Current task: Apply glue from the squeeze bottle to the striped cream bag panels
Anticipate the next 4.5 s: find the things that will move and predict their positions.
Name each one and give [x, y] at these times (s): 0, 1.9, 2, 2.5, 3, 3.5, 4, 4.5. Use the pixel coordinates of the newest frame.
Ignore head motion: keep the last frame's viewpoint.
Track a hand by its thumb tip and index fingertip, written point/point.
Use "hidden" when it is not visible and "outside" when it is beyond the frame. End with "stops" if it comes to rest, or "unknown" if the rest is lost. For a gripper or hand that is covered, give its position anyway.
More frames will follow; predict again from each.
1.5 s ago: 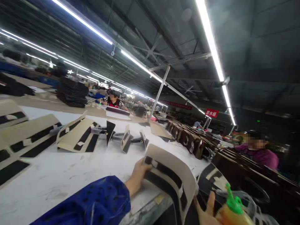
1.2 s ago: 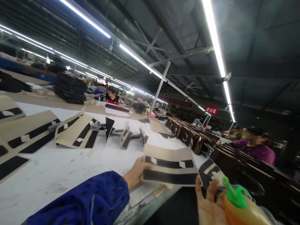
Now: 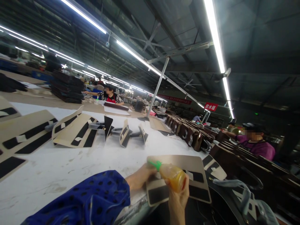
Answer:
glue squeeze bottle with green nozzle: [172, 176] [194, 172] [198, 174] [203, 181] [216, 191] [209, 190] [212, 192] [225, 196]
striped cream bag panel: [180, 179] hidden [175, 173] [176, 177] [174, 178] [171, 178] stops
right hand: [165, 176]/[176, 172] [189, 168]/[197, 173] [191, 167]/[200, 174] [195, 175]/[204, 180] [207, 182]/[219, 192] [204, 181]/[216, 190] [204, 185]/[216, 193] [212, 184]/[230, 199]

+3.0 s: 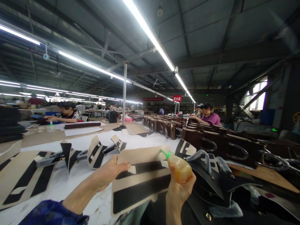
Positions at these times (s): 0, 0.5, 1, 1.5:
right hand: [171, 165]/[183, 169] [168, 166]/[180, 168] [167, 169]/[180, 170] [174, 165]/[190, 170]

